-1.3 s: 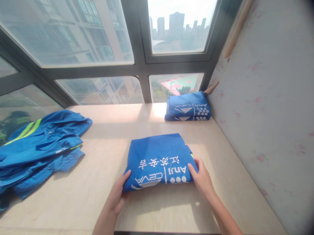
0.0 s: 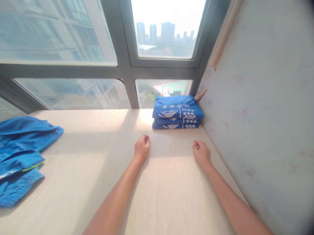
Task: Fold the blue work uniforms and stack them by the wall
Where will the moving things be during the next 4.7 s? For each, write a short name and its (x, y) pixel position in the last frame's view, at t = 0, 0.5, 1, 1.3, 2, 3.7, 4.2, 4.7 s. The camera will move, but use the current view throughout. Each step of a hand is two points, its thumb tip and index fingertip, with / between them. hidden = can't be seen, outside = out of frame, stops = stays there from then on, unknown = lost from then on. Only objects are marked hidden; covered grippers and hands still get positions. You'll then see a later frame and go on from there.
blue jacket with yellow stripes: (21, 151) (21, 151) (21, 151) (21, 151) (21, 151) outside (68, 176) (104, 161)
left hand: (151, 138)/(151, 139) (148, 165)/(150, 168) (146, 174)/(151, 173) (141, 181)/(145, 171) (38, 192)/(24, 187) outside unknown
right hand: (197, 138)/(196, 137) (179, 158)/(177, 159) (150, 179)/(150, 166) (148, 181)/(149, 167) stops

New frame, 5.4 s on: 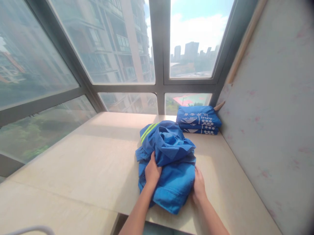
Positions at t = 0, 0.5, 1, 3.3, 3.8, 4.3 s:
blue jacket with yellow stripes: (168, 162) (169, 173) (173, 177) (146, 153) (143, 143) (149, 151)
left hand: (160, 165)/(154, 152) (158, 174)/(153, 158) (174, 224)/(167, 189) (112, 174)/(111, 167) unknown

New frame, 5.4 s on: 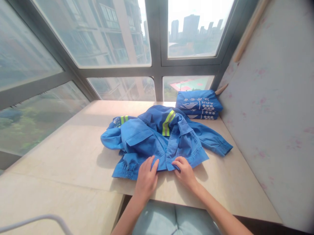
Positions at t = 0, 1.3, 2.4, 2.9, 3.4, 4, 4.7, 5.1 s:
blue jacket with yellow stripes: (159, 140) (160, 141) (160, 144) (157, 147) (159, 150) stops
left hand: (155, 173)/(159, 162) (153, 165)/(153, 162) (158, 189)/(160, 191) (140, 183)/(139, 175) (127, 180)/(126, 179) (164, 170)/(161, 169) (150, 170)/(154, 168) (164, 165)/(164, 160)
right hand: (178, 169)/(172, 165) (179, 163)/(175, 162) (165, 162)/(160, 167) (163, 142)/(160, 141) (175, 156)/(173, 156) (169, 159)/(174, 155) (180, 156)/(179, 157) (178, 156)/(178, 158)

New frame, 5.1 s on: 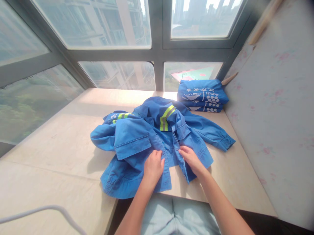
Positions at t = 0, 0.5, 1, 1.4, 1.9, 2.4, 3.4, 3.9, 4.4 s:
left hand: (162, 158)/(163, 153) (164, 154)/(163, 152) (163, 150)/(162, 152) (165, 152)/(165, 153) stops
right hand: (177, 150)/(177, 152) (175, 152)/(174, 153) (174, 149)/(173, 150) (172, 150)/(171, 149) (174, 151)/(173, 150) (174, 151)/(170, 151) (170, 153)/(169, 150) stops

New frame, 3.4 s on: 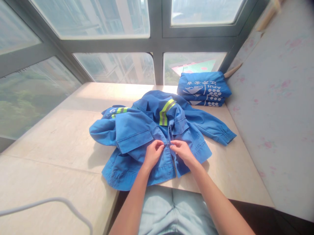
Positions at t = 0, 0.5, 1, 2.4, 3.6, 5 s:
left hand: (164, 145)/(164, 146) (163, 146)/(164, 146) (164, 147)/(167, 146) (166, 145)/(166, 145) (165, 145)/(164, 145) (160, 134)/(156, 133)
right hand: (169, 147)/(169, 144) (169, 149)/(166, 145) (170, 149)/(167, 145) (167, 148)/(165, 144) (167, 145)/(166, 148) (176, 137)/(173, 130)

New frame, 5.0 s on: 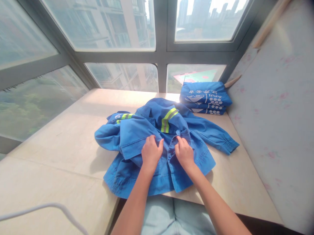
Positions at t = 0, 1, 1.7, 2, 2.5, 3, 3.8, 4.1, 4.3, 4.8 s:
right hand: (178, 144)/(176, 137) (177, 142)/(178, 143) (178, 143)/(174, 141) (175, 142)/(172, 137) (172, 145)/(168, 139) (167, 145)/(166, 139) (166, 142)/(165, 140) (166, 142)/(165, 141) (166, 141)/(165, 142) (166, 139)/(167, 142)

